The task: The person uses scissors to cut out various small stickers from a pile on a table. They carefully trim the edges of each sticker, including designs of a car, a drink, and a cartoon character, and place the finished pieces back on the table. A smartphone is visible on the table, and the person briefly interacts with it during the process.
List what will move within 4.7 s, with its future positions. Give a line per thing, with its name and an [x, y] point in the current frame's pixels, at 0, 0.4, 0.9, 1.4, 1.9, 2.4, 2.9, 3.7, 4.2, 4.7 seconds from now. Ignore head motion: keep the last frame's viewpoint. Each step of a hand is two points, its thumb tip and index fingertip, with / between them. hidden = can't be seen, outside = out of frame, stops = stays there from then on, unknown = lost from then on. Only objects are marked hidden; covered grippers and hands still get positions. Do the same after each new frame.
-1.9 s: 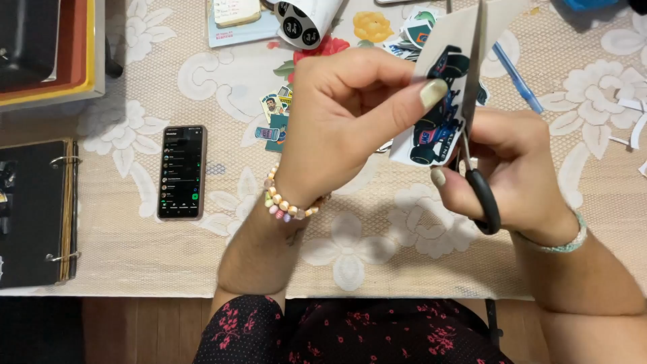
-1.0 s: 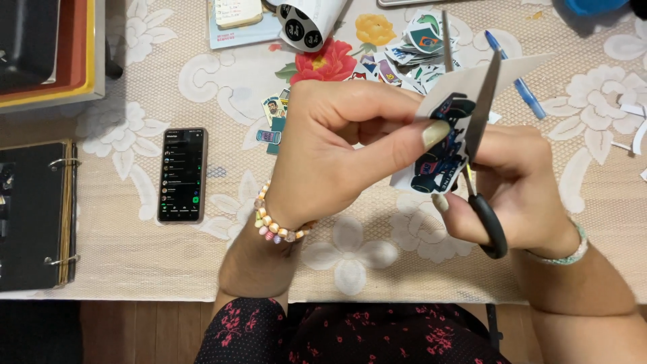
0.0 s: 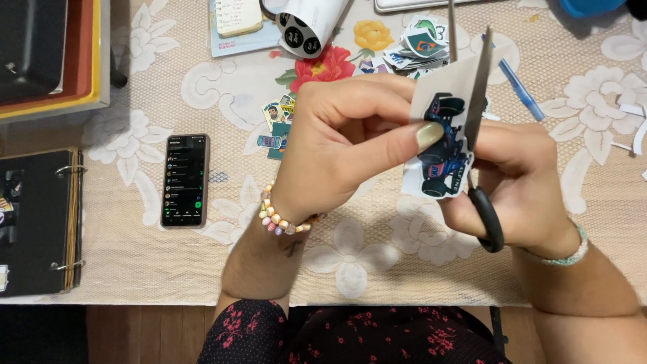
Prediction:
black-handled scissors: [470, 157] [472, 162] [481, 147] [477, 146] [475, 141] [474, 140] [472, 143] [459, 163] [478, 150] [469, 151]
race car sticker: [444, 145] [443, 151] [457, 146] [452, 143] [450, 149] [451, 153] [445, 152] [400, 166] [418, 148] [417, 153]
left hand: [429, 137]/[428, 129] [430, 144]/[427, 133] [441, 138]/[446, 127] [436, 136]/[430, 133] [424, 108]/[424, 95] [430, 117]/[432, 108] [425, 113]/[424, 104] [402, 122]/[401, 129] [422, 133]/[426, 110] [421, 127]/[429, 121]
right hand: [448, 183]/[448, 171] [450, 189]/[441, 164] [443, 182]/[458, 174] [443, 184]/[456, 174] [425, 199]/[448, 173] [429, 155]/[453, 156] [420, 175]/[456, 165] [436, 188]/[454, 188] [439, 176]/[456, 170] [434, 174]/[451, 172]

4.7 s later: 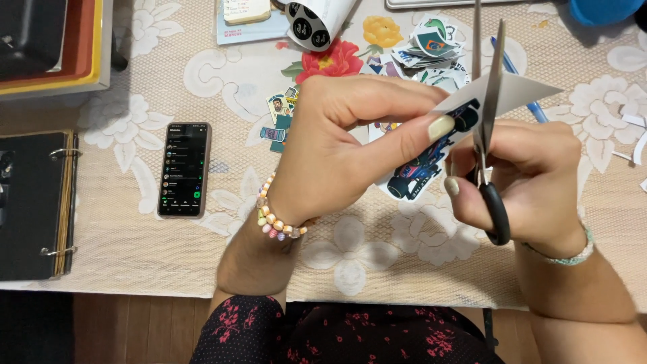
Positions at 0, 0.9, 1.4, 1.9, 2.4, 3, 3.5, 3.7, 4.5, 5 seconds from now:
black-handled scissors: [481, 152] [479, 156] [478, 160] [507, 145] [490, 136] [519, 132] [496, 142] [479, 151] [467, 164] [546, 160]
race car sticker: [435, 150] [424, 145] [412, 148] [464, 111] [438, 115] [465, 109] [437, 87] [420, 76] [415, 70] [504, 127]
left hand: [442, 124]/[450, 118] [431, 125]/[437, 119] [418, 123]/[425, 122] [484, 136]/[474, 65] [449, 113]/[456, 83] [481, 129]/[478, 83] [445, 97]/[442, 72] [431, 85]/[427, 91] [415, 69]/[404, 88] [501, 143]/[503, 118]
right hand: [445, 173]/[462, 172] [448, 179]/[456, 175] [453, 188]/[457, 180] [457, 177]/[466, 150] [445, 157]/[453, 155] [470, 156]/[477, 146] [450, 168]/[465, 169] [441, 178]/[454, 173] [435, 190]/[447, 190] [494, 184]/[507, 190]

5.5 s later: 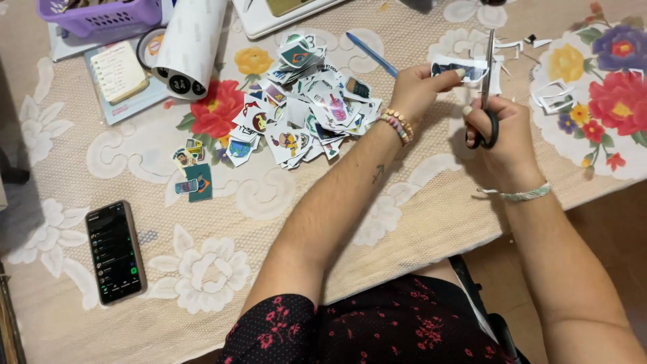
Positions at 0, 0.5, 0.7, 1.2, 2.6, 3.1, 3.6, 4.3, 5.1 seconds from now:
black-handled scissors: [486, 91] [385, 224] [355, 239] [335, 243] [337, 240] [356, 225] [371, 227] [376, 237] [374, 236]
race car sticker: [458, 71] [330, 188] [295, 209] [271, 216] [286, 217] [303, 201] [316, 199] [323, 210] [326, 213]
left hand: [463, 75]/[455, 82] [338, 195]/[331, 185] [306, 217]/[295, 215] [281, 219]/[238, 232] [291, 218]/[273, 239] [312, 203]/[280, 225] [321, 206]/[318, 208] [331, 213]/[298, 228] [332, 218]/[323, 224]
right hand: [464, 109]/[467, 118] [368, 255]/[377, 241] [341, 275]/[350, 259] [321, 272]/[335, 259] [327, 264]/[339, 258] [339, 251]/[354, 244] [355, 248]/[368, 248] [360, 253]/[370, 255] [357, 254]/[370, 256]

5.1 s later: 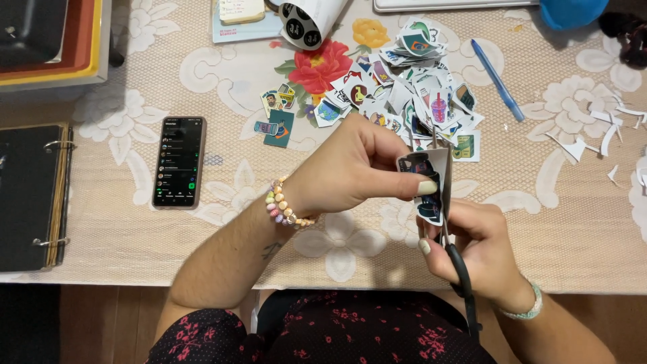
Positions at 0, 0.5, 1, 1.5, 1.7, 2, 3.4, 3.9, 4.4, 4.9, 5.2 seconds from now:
black-handled scissors: [445, 224] [445, 221] [459, 203] [457, 204] [457, 202] [457, 201] [467, 209] [475, 227] [472, 234] [469, 228] [469, 226]
race car sticker: [424, 184] [427, 181] [451, 162] [448, 166] [448, 166] [446, 166] [447, 190] [449, 206] [447, 216] [448, 211] [455, 210]
left hand: [430, 190]/[415, 194] [433, 187]/[412, 196] [443, 155]/[446, 146] [442, 155]/[441, 157] [443, 155]/[438, 163] [440, 156]/[437, 164] [447, 178]/[442, 178] [452, 194]/[451, 194] [455, 202]/[449, 207] [454, 200]/[454, 198] [455, 198]/[449, 201]
right hand: [421, 237]/[433, 243] [418, 234]/[430, 238] [429, 210]/[436, 211] [435, 214]/[437, 213] [433, 211]/[442, 215] [437, 213]/[436, 211] [445, 225]/[459, 233] [455, 243]/[462, 247] [455, 251]/[458, 249] [452, 246]/[459, 248] [443, 242]/[452, 243]

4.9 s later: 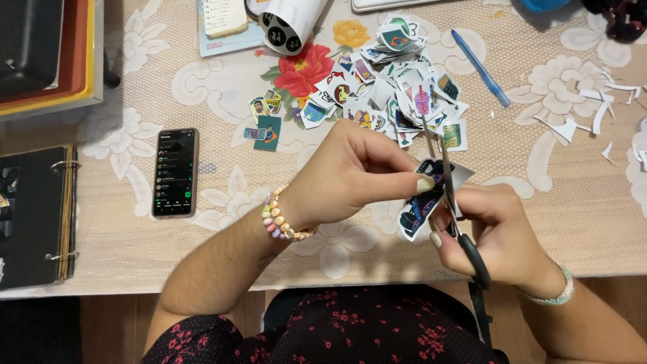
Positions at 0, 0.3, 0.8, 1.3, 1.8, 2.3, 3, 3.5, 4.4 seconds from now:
black-handled scissors: [452, 214] [452, 213] [447, 206] [443, 204] [442, 201] [441, 203] [439, 202] [442, 201] [451, 207]
left hand: [427, 187]/[427, 185] [427, 185]/[423, 188] [422, 181]/[422, 176] [414, 190]/[416, 151] [420, 162]/[420, 158] [418, 165]/[420, 162] [414, 168]/[418, 163] [413, 169]/[419, 165] [427, 170]/[428, 172]
right hand: [436, 234]/[443, 235] [427, 231]/[437, 231] [430, 222]/[428, 216] [425, 223]/[423, 215] [417, 218]/[429, 216] [412, 220]/[429, 218] [406, 222]/[406, 198] [411, 215]/[410, 197] [431, 224]/[448, 232]

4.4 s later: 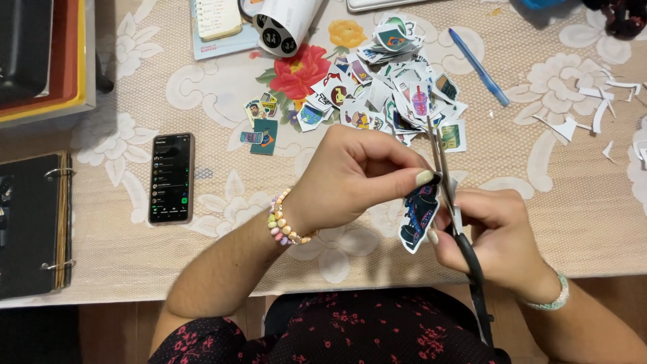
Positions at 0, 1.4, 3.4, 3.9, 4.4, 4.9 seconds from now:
black-handled scissors: [451, 212] [444, 203] [547, 120] [544, 114] [542, 108] [540, 104]
race car sticker: [421, 210] [408, 193] [395, 155] [342, 148] [247, 118] [239, 112]
left hand: [426, 176]/[426, 178] [419, 176]/[418, 182] [405, 148]/[403, 155] [344, 139]/[344, 137] [247, 109]/[241, 114] [303, 105]/[301, 102]
right hand: [431, 230]/[448, 237] [415, 214]/[430, 217] [520, 143]/[526, 139] unknown

